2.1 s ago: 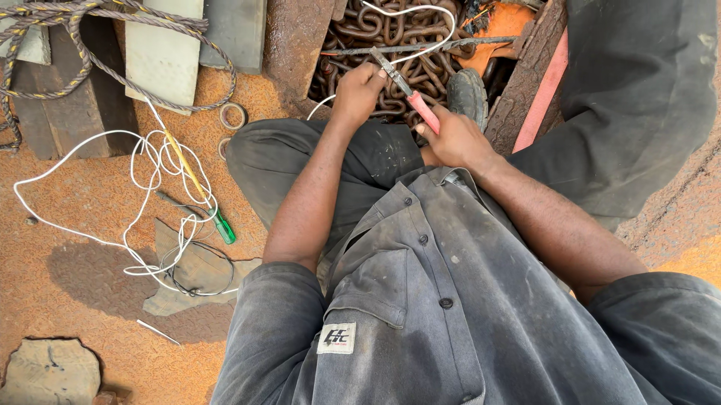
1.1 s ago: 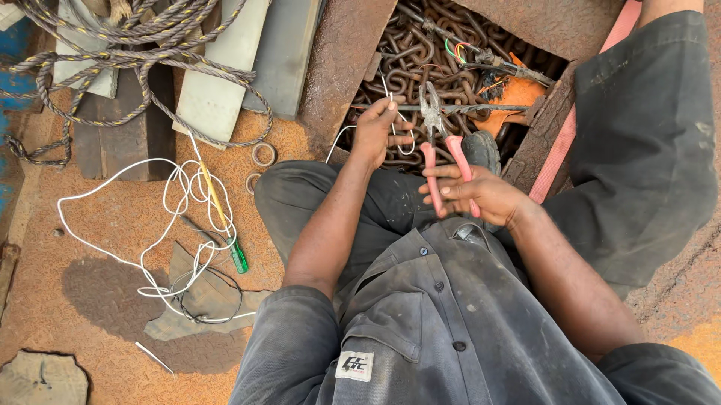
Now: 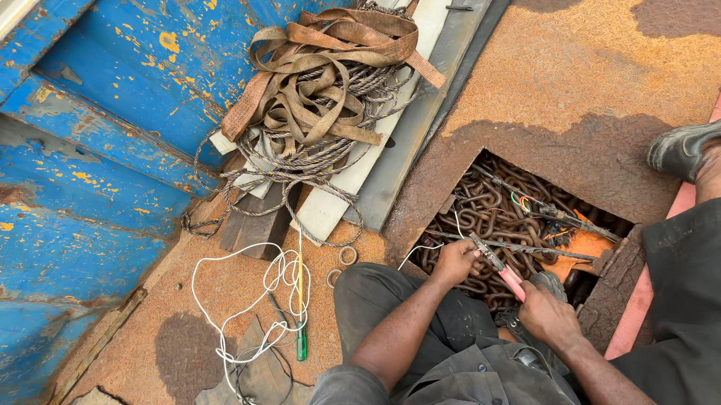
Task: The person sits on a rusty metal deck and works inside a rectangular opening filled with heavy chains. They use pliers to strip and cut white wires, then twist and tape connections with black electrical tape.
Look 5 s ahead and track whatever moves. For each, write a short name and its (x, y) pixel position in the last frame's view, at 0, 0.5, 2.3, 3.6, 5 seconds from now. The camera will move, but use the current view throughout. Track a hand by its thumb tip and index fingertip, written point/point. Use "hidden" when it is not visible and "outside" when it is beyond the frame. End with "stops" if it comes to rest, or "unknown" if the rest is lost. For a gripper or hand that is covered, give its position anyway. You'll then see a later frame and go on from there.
pink-handled pliers: (500, 268) (502, 268) (633, 266) stops
short white wire: (461, 234) (464, 241) (507, 235) (502, 226) (506, 218)
cable with red, green and yellow wire ends: (522, 202) (522, 202) (522, 210) (530, 232) (536, 214)
left hand: (480, 251)/(481, 253) (479, 250)/(482, 259) (497, 242)/(501, 249) (517, 248)/(512, 245) (567, 229)/(554, 226)
right hand: (533, 304)/(526, 288) (532, 302)/(524, 288) (534, 214)/(536, 211) (524, 246)/(523, 248) (543, 229)/(540, 227)

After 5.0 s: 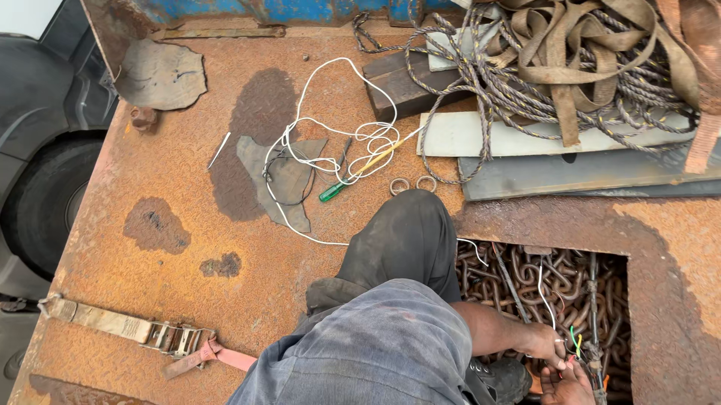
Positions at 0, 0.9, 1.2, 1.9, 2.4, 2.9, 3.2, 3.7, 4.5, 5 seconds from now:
short white wire: (552, 315) (548, 311) (548, 308) (469, 253) (509, 279) (526, 312) (523, 314) (521, 317) (520, 316) (520, 311)
cable with red, green and yellow wire ends: (576, 342) (595, 353) (570, 369) (576, 355) (580, 343) (565, 339) stops
left hand: (582, 380)/(575, 365) (614, 388)/(580, 378) (598, 379)/(581, 371) (557, 290)/(557, 283) (549, 345)/(558, 322) (534, 355)/(546, 357) (523, 354)/(528, 354) (526, 357)/(530, 359) (529, 365)/(531, 368) (526, 359)/(527, 361)
right hand: (559, 354)/(559, 349) (567, 338)/(561, 332) (566, 362)/(561, 356) outside (585, 323)/(586, 319) (534, 367)/(533, 361) (529, 368)/(529, 361) (530, 365)/(528, 359) (534, 368)/(526, 367) (533, 366)/(535, 369)

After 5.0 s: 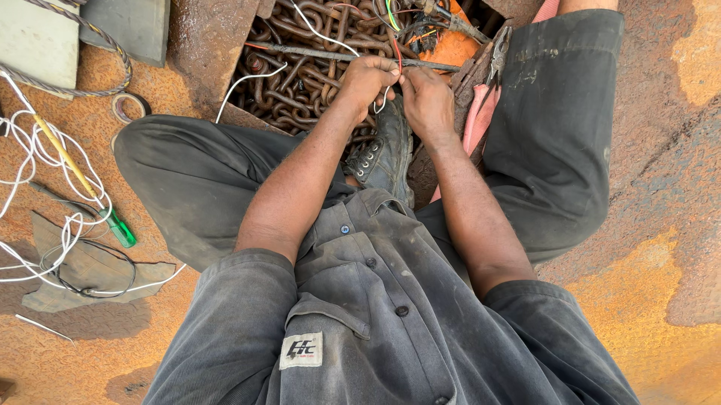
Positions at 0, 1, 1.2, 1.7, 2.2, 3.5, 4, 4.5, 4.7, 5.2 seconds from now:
pink-handled pliers: (489, 85) (489, 85) (489, 85) (489, 85) (489, 85) (489, 85) (489, 85) (494, 79) (479, 102) (424, 106)
short white wire: (349, 49) (353, 49) (353, 50) (352, 49) (351, 48) (352, 49) (358, 51) (351, 45) (350, 43) (362, 36)
cable with red, green and yellow wire ends: (392, 20) (400, 23) (395, 18) (394, 15) (395, 17) (401, 21) (404, 20) (397, 9) (396, 5) (400, 9)
left hand: (397, 74)/(400, 73) (406, 71)/(407, 74) (406, 69)/(408, 69) (407, 71)/(412, 71) (401, 69)/(404, 71) (405, 72)/(410, 70) (409, 77)/(418, 66) (397, 69)/(399, 64) (394, 60)/(398, 57) (394, 64)/(400, 58)
right hand: (401, 77)/(406, 75) (411, 70)/(406, 79) (413, 74)/(408, 86) (410, 85)/(414, 79) (405, 82)/(403, 78) (404, 87)/(405, 90) (434, 85)/(430, 90) (479, 98)/(505, 83) (473, 107)/(470, 98) (442, 132)/(445, 108)

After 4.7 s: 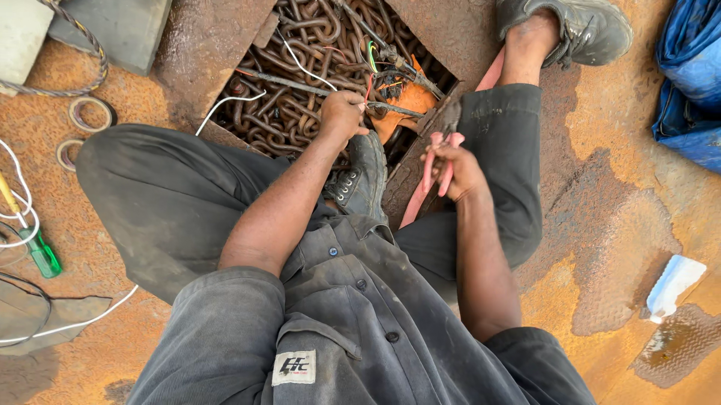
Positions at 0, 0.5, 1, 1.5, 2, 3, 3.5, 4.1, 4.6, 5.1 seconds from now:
pink-handled pliers: (445, 144) (399, 144) (397, 159) (433, 143) stops
short white wire: (327, 83) (339, 79) (351, 73) (349, 67) (347, 82) (345, 116) (352, 132) (341, 122) (327, 96) (341, 136)
black electrical tape roll: (92, 114) (92, 114) (92, 114) (92, 114) (92, 114) (178, 250) hidden outside (576, 319) (373, 118)
cable with red, green and yellow wire ends: (371, 58) (374, 63) (381, 69) (374, 62) (379, 68) (375, 62) (371, 61) (366, 62) stops
left hand: (366, 103)/(369, 101) (366, 106)/(371, 102) (372, 106)/(380, 103) (370, 106)/(370, 99) (386, 120)/(388, 119) (129, 71)/(95, 52) outside/(477, 376) outside (491, 290)/(513, 230) (368, 119)/(369, 118)
right hand: (433, 150)/(430, 142) (407, 168)/(410, 148) (401, 176)/(391, 164) (422, 165)/(442, 149) (382, 96)/(370, 95) (383, 96)/(376, 98) (380, 91)/(372, 90) (376, 93)/(370, 93) (376, 103)/(367, 101) (379, 107)/(380, 103)

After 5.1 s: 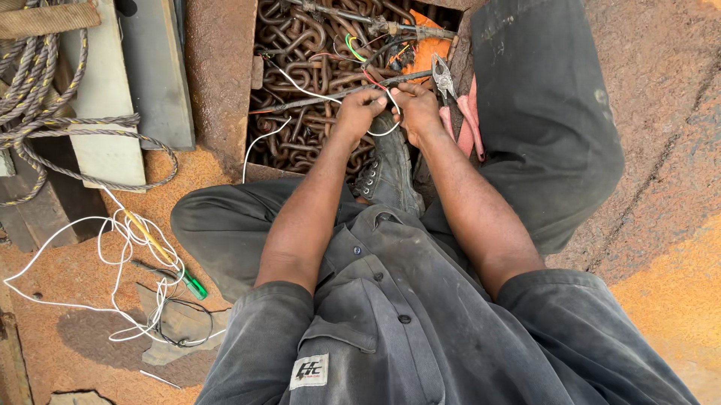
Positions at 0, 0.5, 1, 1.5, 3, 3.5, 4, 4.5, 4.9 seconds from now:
short white wire: (366, 128) (366, 129) (370, 115) (368, 127) (333, 121) (361, 129) (356, 122) (363, 134) (357, 126)
black electrical tape roll: (383, 99) (380, 103) (379, 100) (380, 103) (382, 81) (377, 89) (370, 95) (380, 81) (366, 91)
left hand: (388, 100)/(389, 98) (381, 106)/(384, 105) (379, 102)/(382, 103) (379, 104)/(377, 103) (380, 73)/(383, 84) (369, 75)/(378, 81) (371, 82)/(372, 93) (375, 69)/(373, 73) (367, 87)/(365, 92)
right hand: (390, 84)/(393, 78) (387, 84)/(388, 85) (386, 95)/(388, 89) (387, 97)/(384, 105) (368, 91)/(367, 104) (381, 93)/(379, 99) (376, 85)/(380, 92) (368, 91)/(365, 101) (373, 89)/(375, 97)

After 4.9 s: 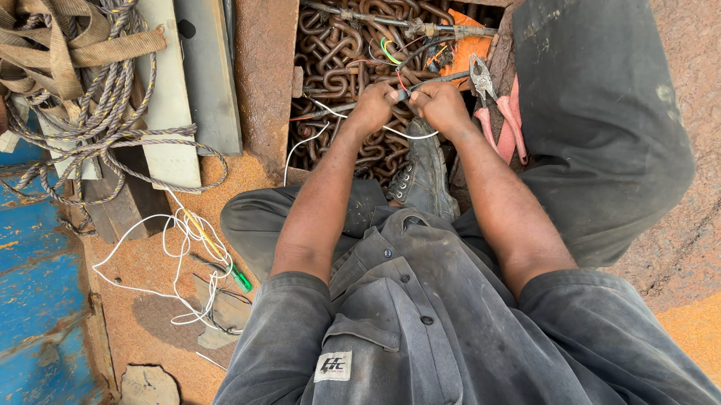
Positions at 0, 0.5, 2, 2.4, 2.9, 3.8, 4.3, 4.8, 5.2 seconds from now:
short white wire: (392, 130) (372, 119) (403, 119) (397, 128) (393, 119) (401, 125) (397, 119) (400, 127) (397, 120)
black electrical tape roll: (401, 96) hidden (428, 72) (406, 98) (401, 99) (426, 73) (405, 92) (405, 82) (408, 94)
left hand: (403, 91)/(401, 96) (419, 67)/(412, 79) (427, 63)/(425, 64) (409, 62)/(409, 65) (410, 67)/(405, 76) (413, 62)/(413, 67) (409, 63)/(407, 72) (404, 75)/(406, 61) (412, 94)/(415, 89)
right hand: (408, 93)/(410, 101) (406, 85)/(408, 88) (421, 73)/(423, 59) (411, 84)/(406, 64) (402, 92)/(403, 69) (416, 75)/(410, 68) (404, 93)/(406, 72) (399, 76)/(407, 65) (395, 73)/(395, 74)

